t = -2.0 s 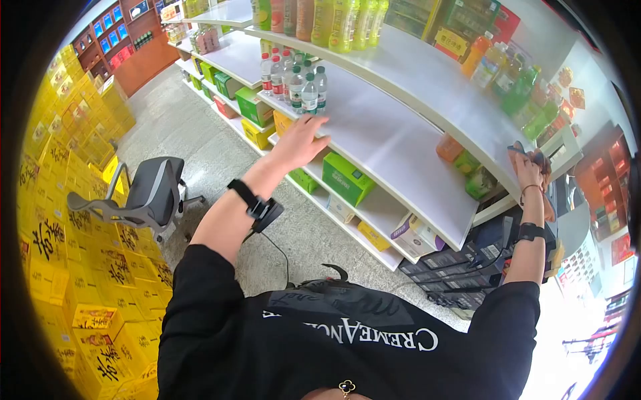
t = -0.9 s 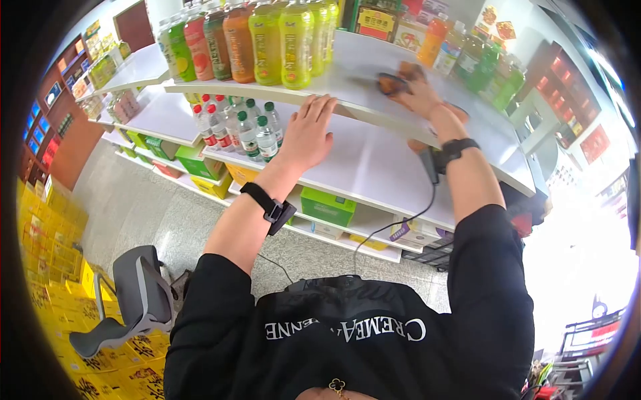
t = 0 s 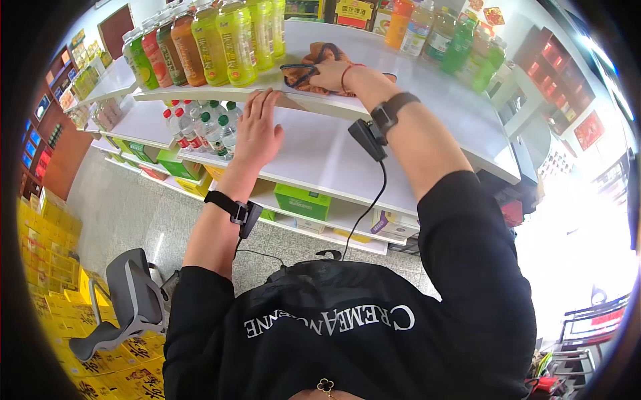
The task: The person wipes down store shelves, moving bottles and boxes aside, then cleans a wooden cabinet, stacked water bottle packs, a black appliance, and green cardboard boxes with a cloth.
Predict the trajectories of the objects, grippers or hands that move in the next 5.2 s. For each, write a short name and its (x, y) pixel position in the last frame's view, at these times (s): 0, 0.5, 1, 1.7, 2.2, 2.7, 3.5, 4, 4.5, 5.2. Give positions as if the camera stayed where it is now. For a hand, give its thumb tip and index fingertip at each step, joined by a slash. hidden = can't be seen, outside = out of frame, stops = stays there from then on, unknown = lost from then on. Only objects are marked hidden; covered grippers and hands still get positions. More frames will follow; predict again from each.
orange cloth with dark trim: (319, 68) (491, 111) (343, 79) (500, 162) (429, 198) (343, 170) (301, 154) (382, 158) (300, 138) (411, 170)
left hand: (275, 125)/(278, 92) (277, 126)/(277, 94) (280, 129)/(278, 97) (277, 124)/(279, 96) (282, 121)/(284, 93) (288, 121)/(291, 92) (273, 129)/(278, 95) (213, 183)/(211, 160) (222, 167)/(217, 148) (234, 166)/(228, 149)
right hand: (314, 85)/(317, 85) (478, 106)/(477, 107) (343, 105)/(339, 94) (497, 172)/(495, 157) (412, 202)/(422, 193) (342, 191)/(334, 178) (295, 176)/(290, 164) (371, 169)/(375, 160) (285, 149)/(294, 145) (398, 175)/(405, 170)

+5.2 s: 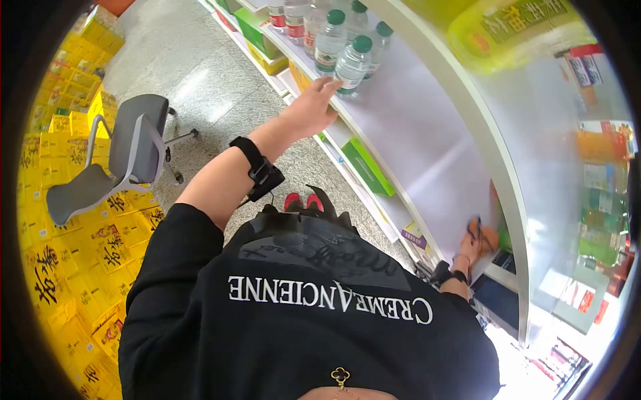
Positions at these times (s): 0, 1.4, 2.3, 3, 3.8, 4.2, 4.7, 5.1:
orange cloth with dark trim: (481, 236) (304, 106) outside outside outside outside outside outside
left hand: (334, 112)/(340, 81) (144, 90)/(144, 82) (206, 3)/outside outside outside outside stops
right hand: (469, 229)/(476, 228) (288, 120)/(295, 109) outside outside outside outside outside outside

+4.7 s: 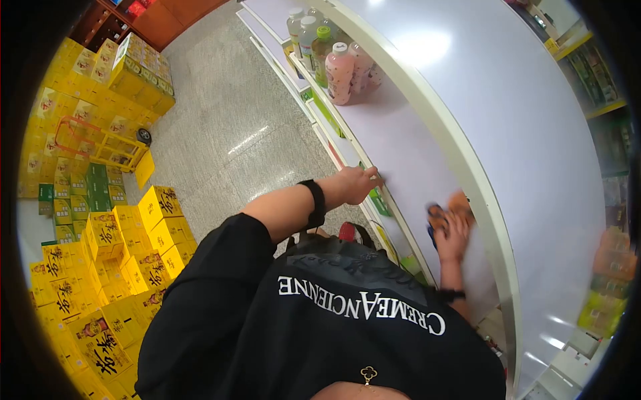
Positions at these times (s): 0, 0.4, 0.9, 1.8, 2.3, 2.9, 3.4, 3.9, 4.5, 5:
orange cloth with dark trim: (451, 212) (480, 291) (377, 104) (428, 171) (436, 187) (463, 265) (379, 130) (369, 212) (288, 21) (275, 1)
left hand: (363, 191)/(380, 182) (352, 165)/(364, 153) (328, 152)/(346, 138) (337, 154)/(350, 138) (337, 159)/(351, 137) (340, 159)/(348, 142) (288, 120)/(305, 108) (212, 93)/(218, 83) (205, 69)/(210, 60) (211, 38)/(218, 32)
right hand: (442, 229)/(446, 213) (477, 278)/(481, 283) (366, 117)/(368, 107) (417, 172)/(421, 166) (436, 178)/(443, 167) (456, 253)/(464, 263) (365, 144)/(373, 132) (364, 204)/(369, 210) (278, 31)/(284, 22) (258, 6)/(265, 4)

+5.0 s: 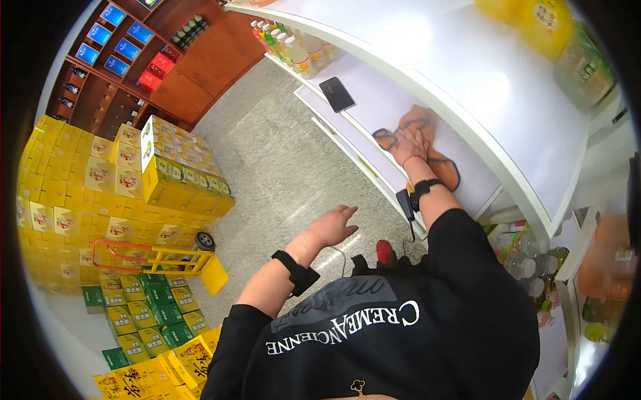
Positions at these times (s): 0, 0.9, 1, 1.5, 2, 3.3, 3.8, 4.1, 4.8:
orange cloth with dark trim: (419, 135) (411, 113) (396, 99) (428, 179) (368, 149) (380, 100) (432, 118) (418, 107) (438, 131)
left hand: (355, 229)/(355, 207) (293, 176)/(298, 163) (290, 176)/(296, 163) (302, 174)/(309, 168) (320, 192)/(324, 187) (340, 123)/(341, 120) stops
right hand: (394, 143)/(399, 133) (392, 115)/(406, 112) (380, 107)/(388, 100) (418, 186)/(426, 174) (371, 155)/(369, 146) (367, 105)/(374, 104) (423, 120)/(431, 117) (405, 105)/(419, 108) (429, 131)/(437, 130)

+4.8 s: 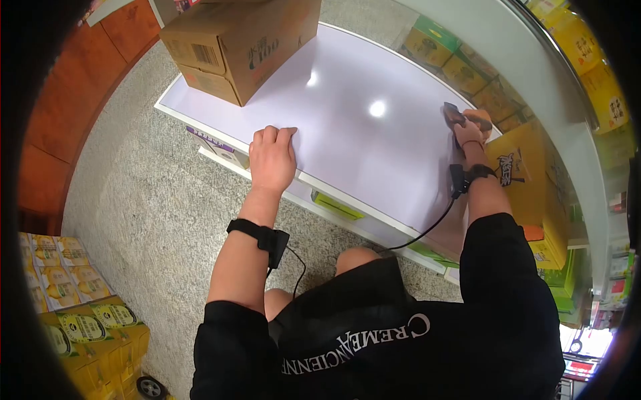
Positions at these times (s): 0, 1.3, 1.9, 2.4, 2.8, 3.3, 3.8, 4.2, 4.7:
orange cloth with dark trim: (469, 121) (337, 112) (407, 126) (430, 186) (357, 129) (357, 149) (365, 163) (235, 340) hidden
left hand: (289, 140)/(293, 132) (289, 140)/(293, 132) (290, 139)/(295, 132) (288, 141)/(293, 132) (285, 143)/(290, 133) (285, 149)/(286, 137) (287, 252)/(274, 222) outside/(176, 379) unknown
right hand: (456, 123)/(461, 119) (323, 145)/(322, 129) (394, 149)/(390, 132) (426, 216)/(423, 193) (349, 162)/(343, 138) (358, 190)/(345, 163) (354, 193)/(347, 168) (241, 345)/(245, 326) unknown

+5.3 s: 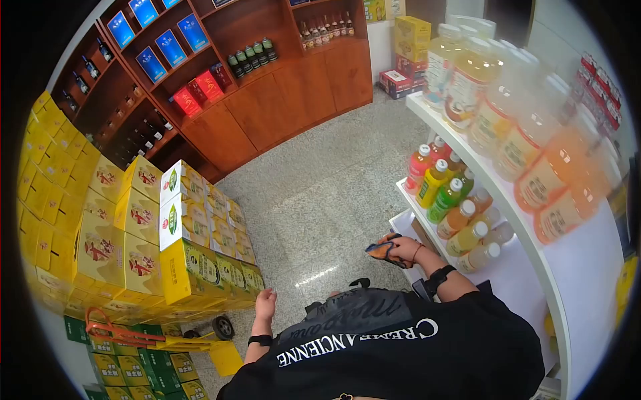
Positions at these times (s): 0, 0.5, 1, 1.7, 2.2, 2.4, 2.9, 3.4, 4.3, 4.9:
orange cloth with dark trim: (387, 250) (350, 177) (368, 139) (396, 84) (403, 59) (404, 55) (412, 65) (442, 75) (522, 75) (517, 81)
left hand: (274, 293)/(271, 289) (254, 204)/(252, 202) (298, 132)/(298, 130) (337, 87)/(337, 87) (363, 60)/(361, 61) (368, 60)/(365, 60) (403, 72)/(397, 73) (458, 96)/(452, 97) (602, 195)/(607, 203) (608, 222)/(610, 237)
right hand: (391, 254)/(386, 252) (350, 180)/(351, 180) (368, 142)/(368, 141) (398, 84)/(397, 84) (405, 59)/(404, 60) (406, 54)/(404, 55) (415, 64)/(411, 65) (444, 72)/(439, 75) (521, 75)/(521, 71) (518, 85)/(515, 81)

